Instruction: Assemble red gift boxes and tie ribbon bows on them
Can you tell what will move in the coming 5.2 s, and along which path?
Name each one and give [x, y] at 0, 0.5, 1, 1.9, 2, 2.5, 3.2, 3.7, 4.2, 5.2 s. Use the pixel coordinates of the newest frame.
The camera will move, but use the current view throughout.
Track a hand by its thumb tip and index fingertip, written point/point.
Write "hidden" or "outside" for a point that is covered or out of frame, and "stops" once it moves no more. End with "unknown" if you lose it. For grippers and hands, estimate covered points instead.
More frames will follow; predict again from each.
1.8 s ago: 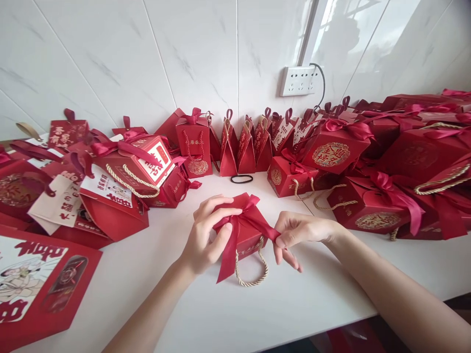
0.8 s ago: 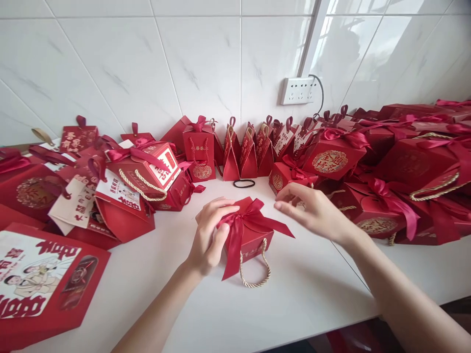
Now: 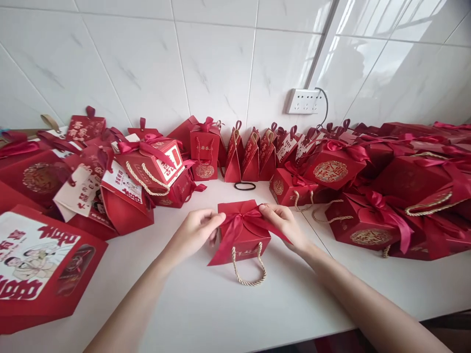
red gift box with ribbon bow and gold rope handle: [242, 230] [242, 228] [243, 222] outside outside [347, 338] outside outside outside [394, 280]
left hand: [226, 216]/[213, 234] [220, 207]/[206, 224] [225, 210]/[217, 223] unknown
right hand: [258, 206]/[266, 224] [269, 207]/[269, 220] [254, 249]/[257, 189] outside/[453, 275] unknown

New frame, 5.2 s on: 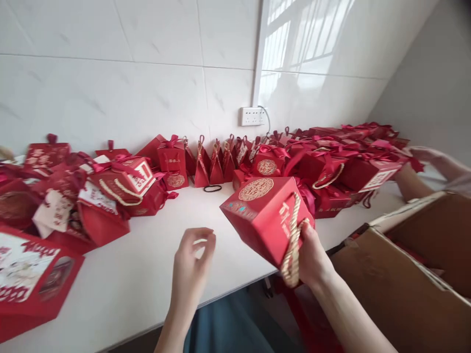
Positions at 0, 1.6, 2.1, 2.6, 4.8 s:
red gift box with ribbon bow and gold rope handle: [269, 218] hidden outside outside hidden
left hand: [215, 232]/[211, 234] [318, 260]/[329, 246] outside outside [424, 288]/[417, 265]

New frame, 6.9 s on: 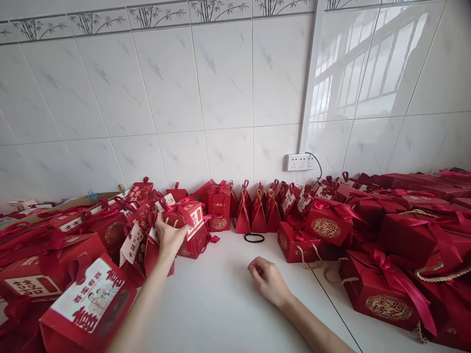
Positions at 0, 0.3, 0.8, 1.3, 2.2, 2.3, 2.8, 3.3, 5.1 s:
red gift box with white label, gold lettering and bow: [183, 218] [243, 237] [249, 255] [253, 257] [253, 257] [252, 256] [251, 257] [253, 253] hidden
left hand: [189, 222]/[159, 210] [243, 260]/[221, 225] [240, 277]/[230, 235] [237, 264]/[235, 239] [235, 252]/[233, 261] [236, 252]/[233, 260] [253, 276]/[252, 283] [233, 257]/[230, 263] unknown
right hand: [252, 266]/[250, 275] [276, 246]/[266, 249] [268, 258]/[270, 252] [269, 254]/[273, 262] [257, 289]/[264, 238] [256, 291]/[262, 237] [254, 281]/[269, 240] [255, 279]/[270, 236] unknown

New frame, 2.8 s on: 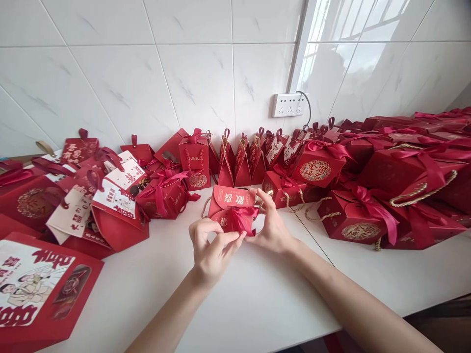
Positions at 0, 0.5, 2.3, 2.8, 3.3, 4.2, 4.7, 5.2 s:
left hand: [238, 228]/[238, 236] [213, 213]/[211, 219] unknown

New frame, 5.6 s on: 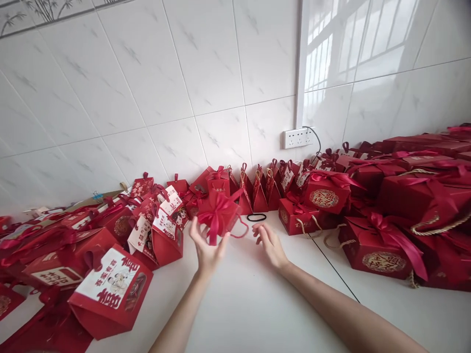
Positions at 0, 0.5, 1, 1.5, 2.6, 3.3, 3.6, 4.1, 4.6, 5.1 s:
red gift box with satin bow and red handle: [219, 215] [251, 227] [261, 232] [255, 232] stops
left hand: [226, 230]/[196, 215] [241, 242]/[227, 214] [244, 252]/[240, 216] [237, 226]/[238, 235] [242, 234]/[238, 242] [239, 229]/[241, 234] [238, 229]/[238, 237] [239, 231]/[238, 238] [244, 232]/[241, 235] [244, 236]/[242, 238]
right hand: [259, 225]/[252, 230] [269, 221]/[261, 221] [272, 222]/[272, 226] [267, 224]/[273, 228] [266, 227]/[270, 233] [266, 226]/[271, 236] [266, 226]/[270, 236] [267, 225]/[271, 235] [264, 230]/[269, 234] [264, 230]/[270, 234]

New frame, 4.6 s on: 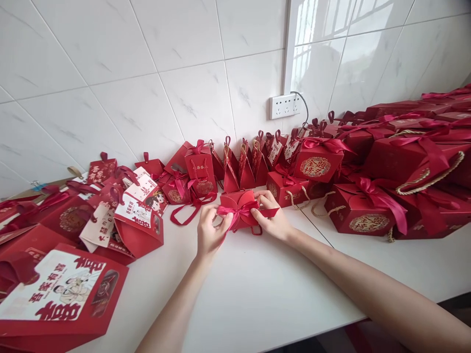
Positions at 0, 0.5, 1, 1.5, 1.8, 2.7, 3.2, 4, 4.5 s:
left hand: [230, 214]/[228, 217] [231, 218]/[228, 220] [231, 216]/[229, 216] [222, 213]/[225, 218] [223, 213]/[225, 220] [224, 215]/[224, 226] [223, 215]/[224, 225] [222, 215]/[222, 216] [220, 214]/[220, 215]

